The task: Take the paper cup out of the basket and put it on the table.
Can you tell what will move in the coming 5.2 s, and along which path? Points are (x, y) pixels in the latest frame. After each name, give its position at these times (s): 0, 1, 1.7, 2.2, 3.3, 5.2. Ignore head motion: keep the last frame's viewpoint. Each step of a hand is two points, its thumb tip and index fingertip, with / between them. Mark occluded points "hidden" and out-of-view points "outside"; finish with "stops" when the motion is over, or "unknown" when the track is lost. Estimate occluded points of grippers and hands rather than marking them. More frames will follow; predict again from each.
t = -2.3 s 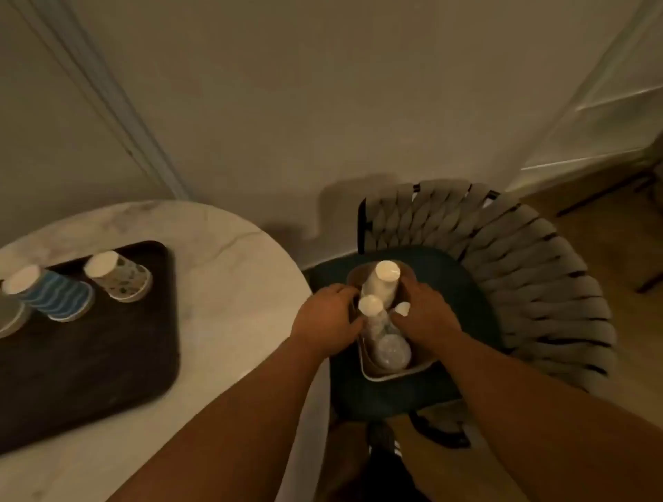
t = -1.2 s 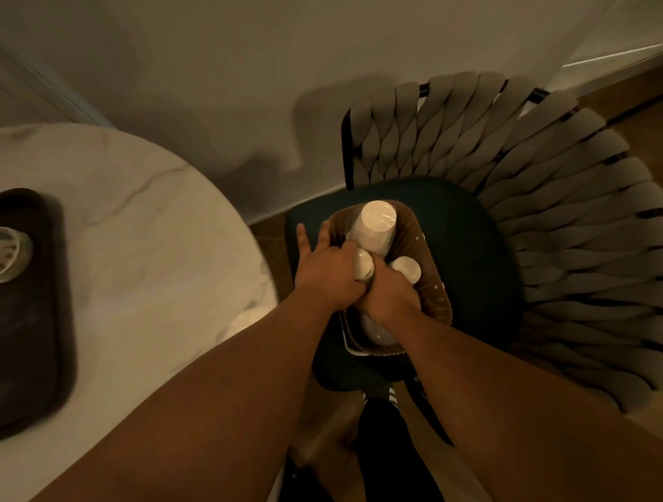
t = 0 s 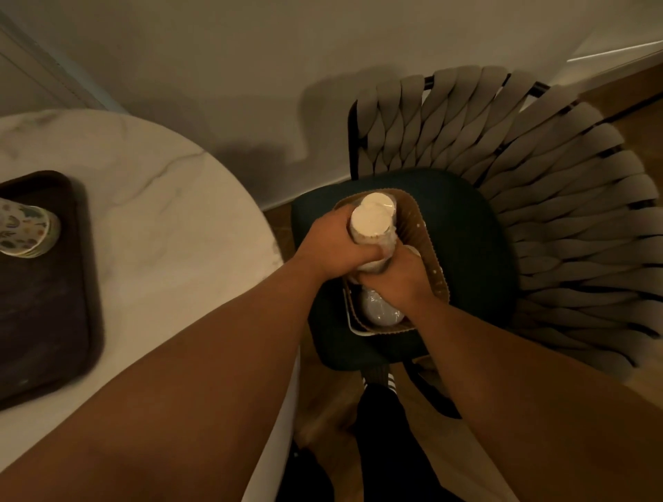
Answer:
wrapped stack of floral patterned paper cups: (373, 234) (138, 203) (2, 390) (80, 375) (114, 335) (114, 335)
wrapped stack of large white paper cups: (381, 203) (381, 203) (381, 203) (381, 203) (381, 203) (360, 228)
left hand: (386, 250)/(369, 205) (172, 242)/(149, 187) (34, 437)/outside (93, 424)/(39, 368) (188, 462)/(153, 387) (348, 204)/(341, 210)
right hand: (351, 272)/(376, 231) (142, 290)/(177, 199) (24, 453)/(57, 359) (86, 425)/(109, 346) (220, 361)/(253, 311) (352, 204)/(352, 221)

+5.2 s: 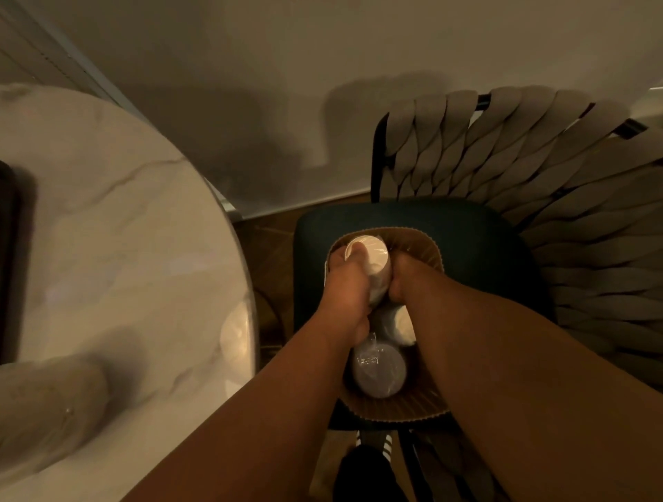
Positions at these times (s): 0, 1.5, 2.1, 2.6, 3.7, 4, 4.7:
wrapped stack of large white paper cups: (371, 267) (375, 257) outside outside outside outside outside
left hand: (358, 246)/(349, 247) (335, 201)/(345, 211) unknown
right hand: (366, 237)/(363, 254) (401, 230)/(378, 254) outside/(199, 449) outside outside/(97, 459) outside/(104, 458) (385, 386)/(404, 359)

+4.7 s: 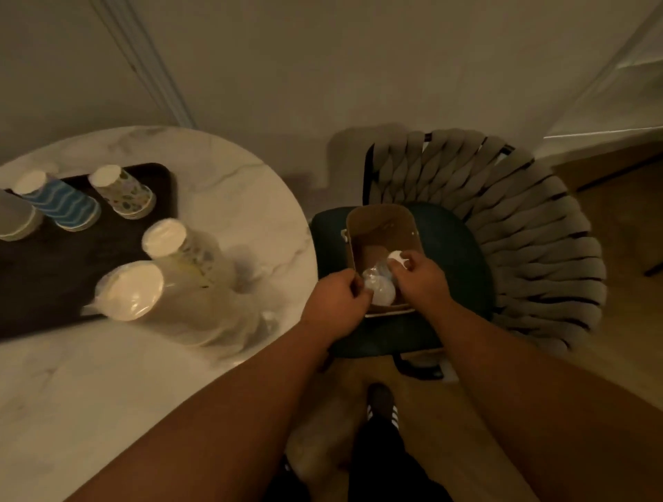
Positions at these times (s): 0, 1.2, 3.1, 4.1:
left hand: (369, 288)/(363, 291) (403, 295)/(397, 260) (396, 299)/(375, 290) (402, 288)/(390, 280)
right hand: (387, 260)/(395, 257) (393, 274)/(388, 247) (409, 264)/(427, 246) (435, 248)/(438, 243)

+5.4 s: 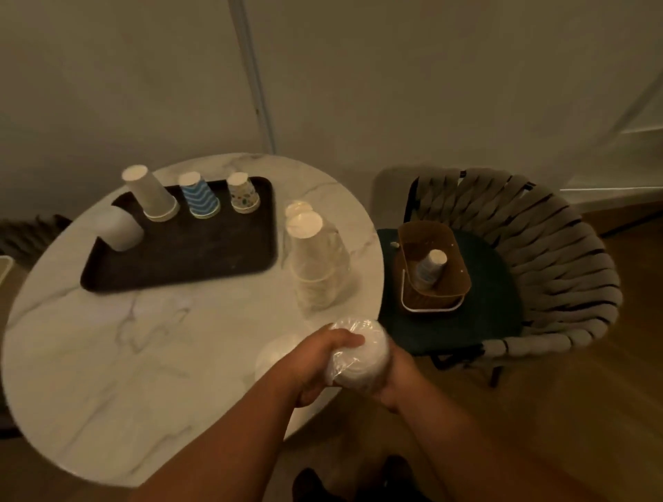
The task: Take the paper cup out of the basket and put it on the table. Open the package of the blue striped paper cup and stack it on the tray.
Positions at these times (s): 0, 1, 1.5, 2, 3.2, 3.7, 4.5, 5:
wrapped stack of translucent plastic lids: (357, 354) (295, 320) stops
wrapped stack of blue striped paper cups: (431, 267) (431, 267) (431, 267) (431, 267) (423, 254) (453, 226) (273, 363) (213, 348)
left hand: (361, 346)/(357, 335) (293, 294)/(279, 299) (319, 286)/(305, 298) (447, 238)/(443, 240) (430, 233)/(424, 250) (460, 203)/(446, 214) (253, 322)/(272, 331) (189, 310)/(190, 311)
right hand: (371, 329)/(353, 344) (325, 306)/(315, 315) (358, 293)/(351, 301) (453, 246)/(443, 253) (430, 254)/(416, 254) (464, 221)/(447, 223) (302, 356)/(274, 369) (240, 342)/(217, 355)

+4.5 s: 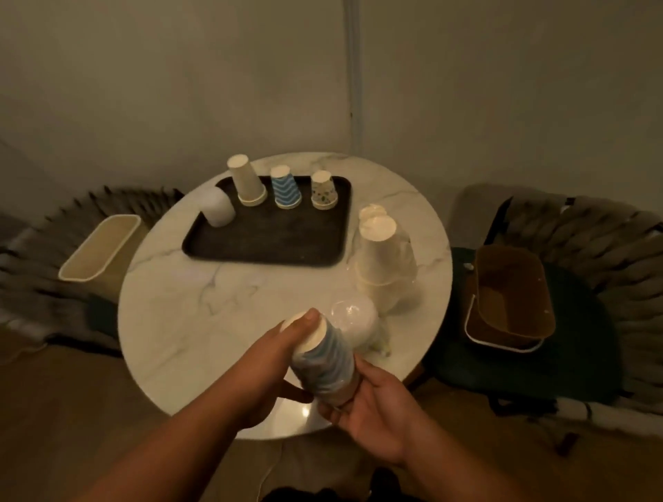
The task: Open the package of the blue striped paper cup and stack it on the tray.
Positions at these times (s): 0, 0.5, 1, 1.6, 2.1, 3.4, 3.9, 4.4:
wrapped stack of blue striped paper cups: (322, 356) (275, 328) (245, 282) (259, 279) (252, 249) (251, 246) (266, 267) (265, 268)
left hand: (312, 313)/(327, 326) (260, 289)/(260, 291) (245, 293)/(237, 265) (250, 281)/(255, 266) (244, 251)/(242, 230) (231, 217)/(227, 207) (224, 223)/(233, 231) (246, 243)/(229, 223)
right hand: (350, 357)/(321, 362) (296, 329)/(275, 335) (263, 301)/(259, 302) (267, 274)/(246, 274) (279, 266)/(264, 262) (253, 255)/(256, 256) (290, 277)/(270, 275) (295, 280)/(274, 285)

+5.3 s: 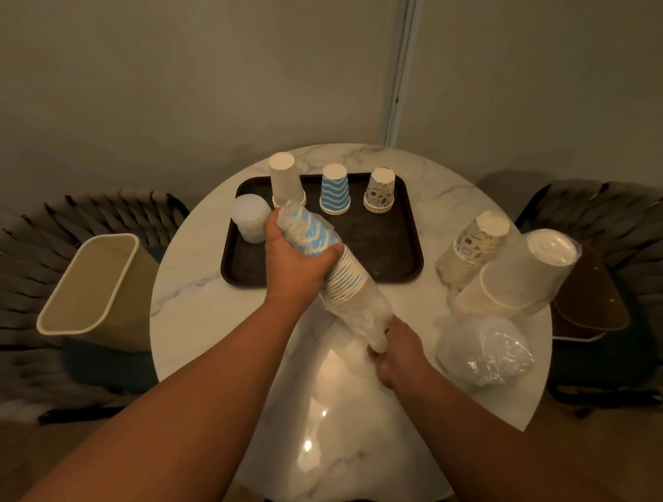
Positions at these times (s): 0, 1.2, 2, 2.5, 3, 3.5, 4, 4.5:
wrapped stack of blue striped paper cups: (325, 257) (314, 244) (333, 250) (346, 284) (352, 291) (350, 289) (339, 300) (324, 329)
left hand: (340, 247)/(287, 207) (331, 244)/(278, 203) (332, 227)/(297, 210) (323, 231)/(309, 245) (309, 226)/(309, 238) (312, 230)/(295, 228) (334, 247)/(317, 225) (339, 294)/(328, 307)
right hand: (382, 322)/(374, 313) (392, 288)/(392, 283) (368, 274)/(357, 266) (372, 286)/(346, 282) (375, 306)/(354, 294) (358, 296)/(352, 288) (353, 303)/(341, 295) (346, 339)/(333, 303)

